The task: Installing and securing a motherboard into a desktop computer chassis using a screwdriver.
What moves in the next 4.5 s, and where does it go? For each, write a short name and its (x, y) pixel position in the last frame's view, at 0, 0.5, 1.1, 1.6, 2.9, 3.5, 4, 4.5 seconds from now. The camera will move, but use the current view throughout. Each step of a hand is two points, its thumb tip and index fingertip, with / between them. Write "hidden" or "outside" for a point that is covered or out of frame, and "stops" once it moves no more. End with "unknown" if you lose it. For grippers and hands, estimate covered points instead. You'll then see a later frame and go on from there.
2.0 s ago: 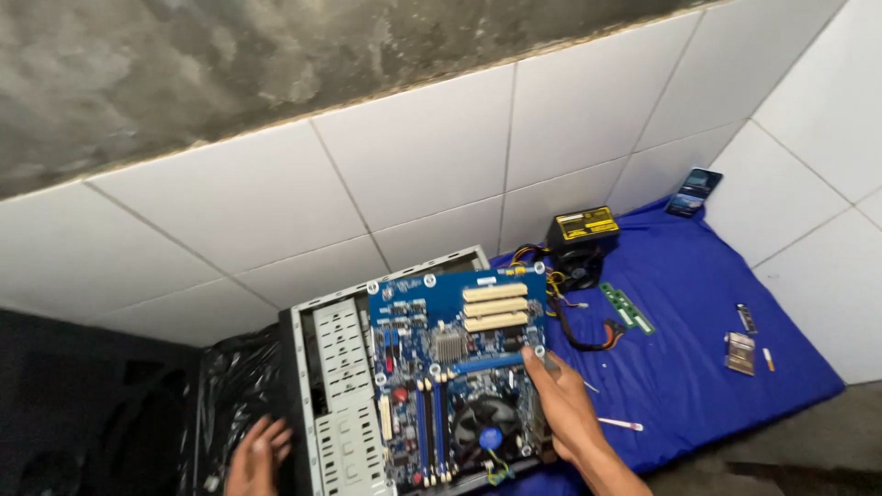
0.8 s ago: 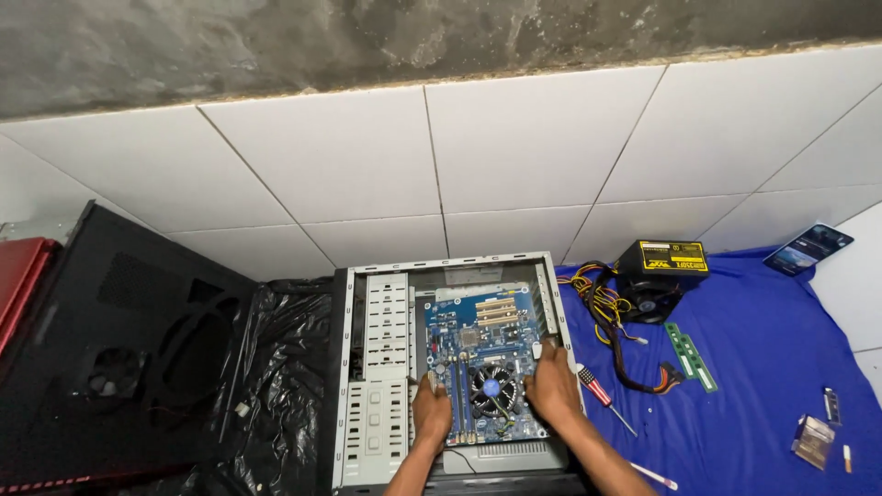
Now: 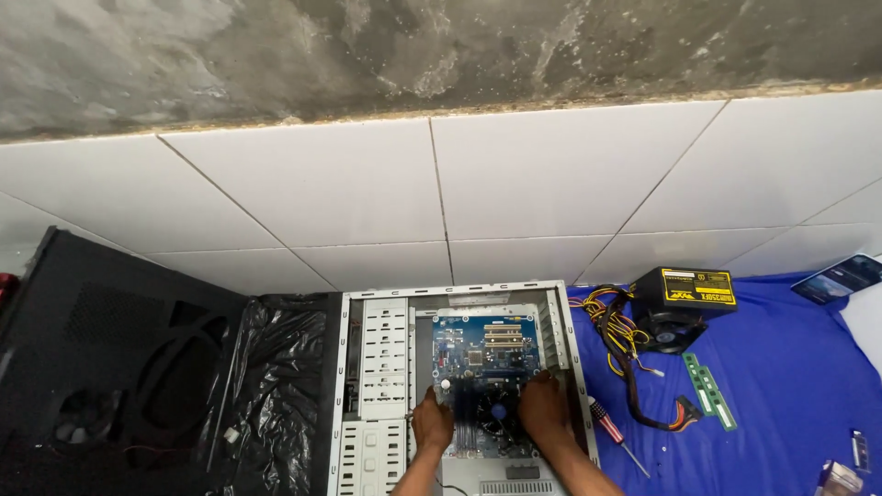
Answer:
left hand: (440, 411)/(435, 390) (447, 413)/(441, 400) (442, 418)/(432, 401) (444, 437)/(439, 420) (439, 438)/(439, 422) (433, 437)/(439, 427) (436, 436)/(441, 421) (443, 449)/(437, 411)
right hand: (535, 392)/(546, 378) (530, 406)/(536, 378) (530, 431)/(530, 413) (527, 426)/(528, 421) (533, 415)/(534, 402) (529, 381)/(519, 349) (526, 382)/(527, 380) (634, 456)/(626, 448)

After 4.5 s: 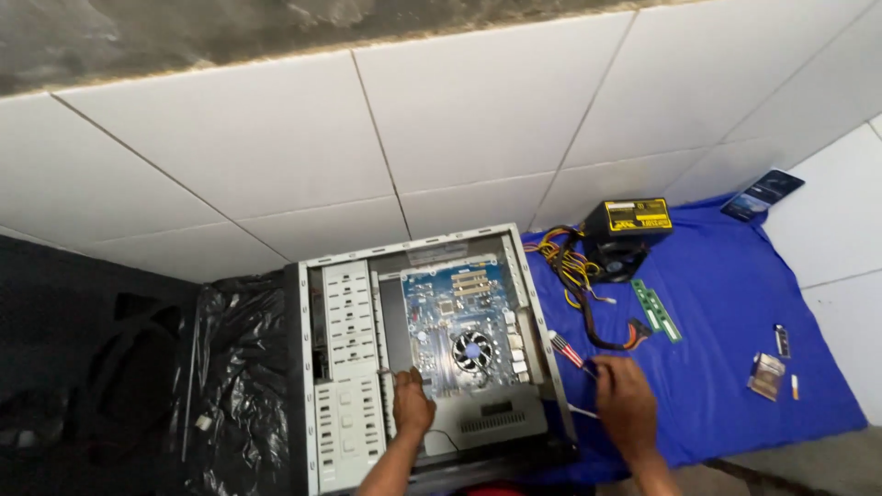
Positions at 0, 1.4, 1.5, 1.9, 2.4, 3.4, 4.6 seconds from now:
screwdriver with stars-and-stripes handle: (576, 360) (562, 330) (590, 325) (540, 366) (527, 382) (524, 378) hidden
left hand: (424, 400)/(414, 365) (427, 386)/(419, 370) (426, 390)/(420, 371) (432, 411)/(415, 378) (430, 418)/(411, 383) (433, 410)/(417, 377) (440, 405)/(415, 373)
right hand: (596, 370)/(590, 364) (590, 363)/(574, 323) (603, 355)/(600, 319) (543, 400)/(550, 372) (526, 406)/(529, 388) (525, 407)/(524, 387) (510, 401)/(510, 390)

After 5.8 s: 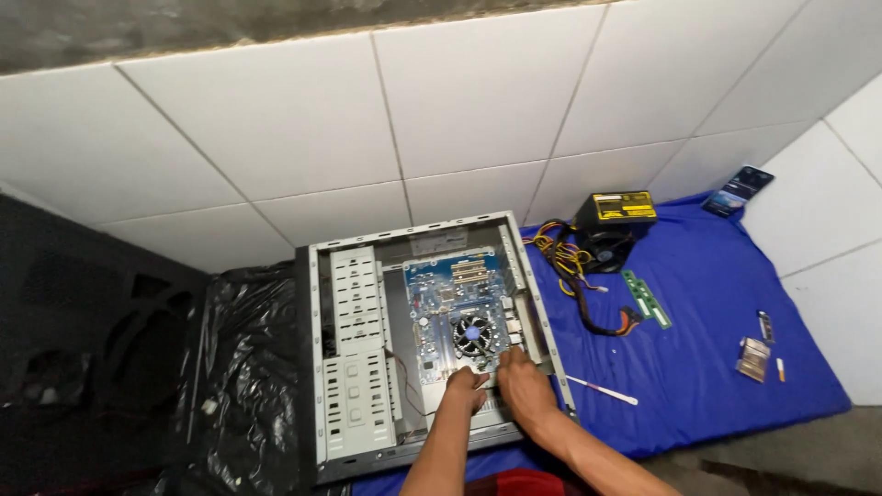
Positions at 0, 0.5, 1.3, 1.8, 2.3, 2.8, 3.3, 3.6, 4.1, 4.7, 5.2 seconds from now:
left hand: (475, 383)/(480, 377) (467, 377)/(467, 380) (433, 367)/(418, 356) (431, 363)/(418, 358) (432, 363)/(418, 357) (433, 374)/(421, 356) stops
right hand: (513, 367)/(510, 361) (528, 348)/(531, 369) (507, 369)/(511, 359) (489, 380)/(499, 370) (500, 379)/(507, 373) (511, 375)/(517, 364) (516, 369)/(515, 354) (510, 370)/(519, 374) (518, 363)/(521, 362) (517, 365)/(521, 370) (512, 369)/(514, 368)

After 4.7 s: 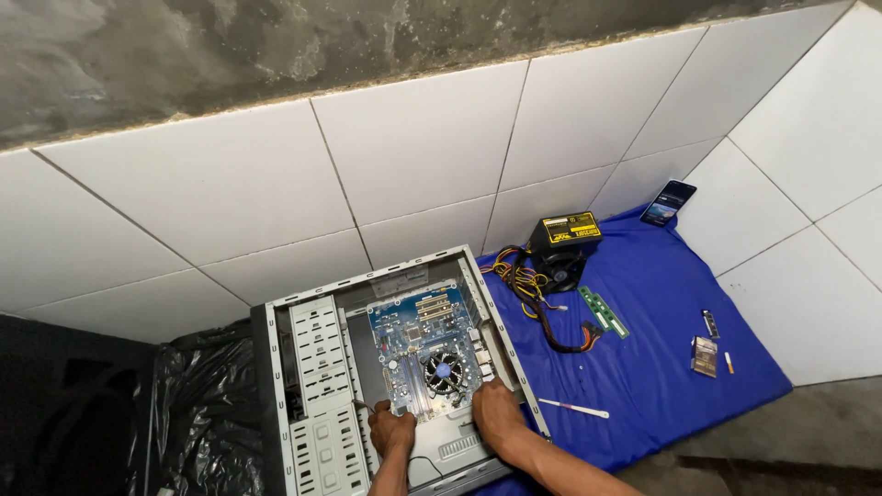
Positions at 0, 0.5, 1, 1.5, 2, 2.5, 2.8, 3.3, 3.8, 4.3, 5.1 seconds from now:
right hand: (488, 401)/(493, 405) (483, 407)/(485, 405) (479, 407)/(486, 400) (484, 408)/(485, 396) (486, 410)/(480, 398) (476, 409)/(478, 401) (487, 404)/(482, 394) (493, 399)/(487, 384) (485, 411)/(481, 396) stops

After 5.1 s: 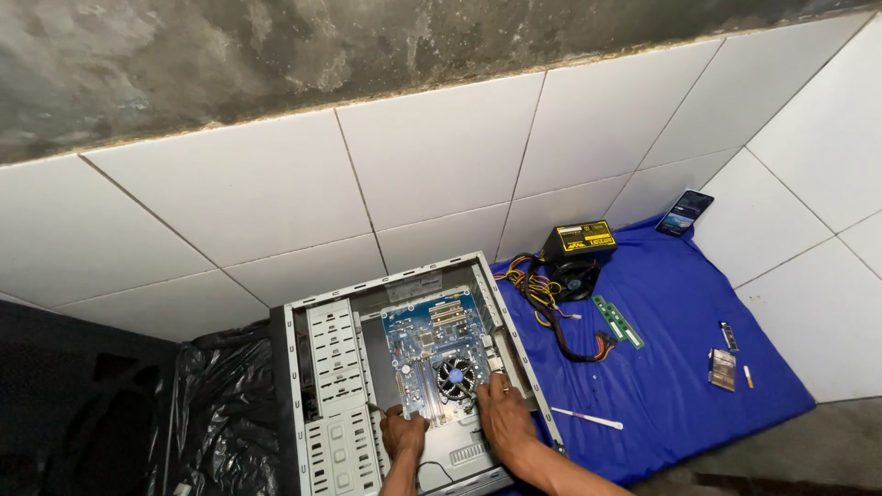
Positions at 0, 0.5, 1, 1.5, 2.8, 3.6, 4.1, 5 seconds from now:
right hand: (493, 404)/(492, 396) (495, 413)/(495, 403) (496, 420)/(495, 410) (493, 419)/(492, 410) (504, 400)/(501, 395) (499, 411)/(486, 401) (507, 410)/(494, 403) (497, 420)/(494, 417)

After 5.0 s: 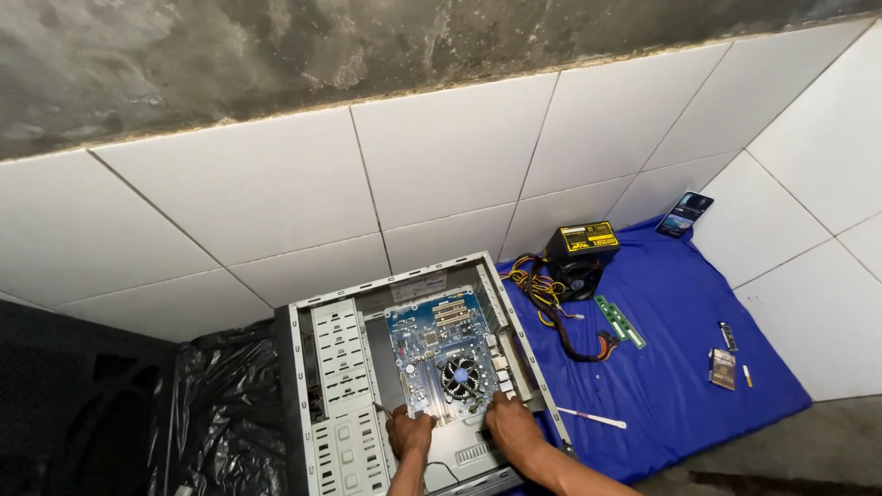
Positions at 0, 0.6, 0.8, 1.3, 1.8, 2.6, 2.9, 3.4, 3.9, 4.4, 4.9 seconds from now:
screwdriver with stars-and-stripes handle: hidden hidden hidden (554, 358) (608, 411) (585, 417) (567, 427) (550, 433) (503, 394) (487, 398) (485, 394)
left hand: (427, 418)/(406, 409) (427, 417)/(406, 406) (424, 418)/(406, 407) (419, 417)/(403, 407) (423, 420)/(407, 407) (483, 414)/(480, 355) (477, 401)/(476, 360) (469, 362)/(439, 333) (412, 380)/(390, 370) (413, 384)/(392, 370) (416, 397)/(397, 378)
right hand: (503, 420)/(501, 418) (514, 404)/(503, 407) (521, 404)/(511, 402) (557, 370)/(558, 357) (613, 416)/(612, 408) (588, 423)/(589, 412) (572, 435)/(572, 423) (555, 443)/(554, 430) (502, 419)/(500, 396) (507, 394)/(505, 377) (498, 389)/(498, 381)

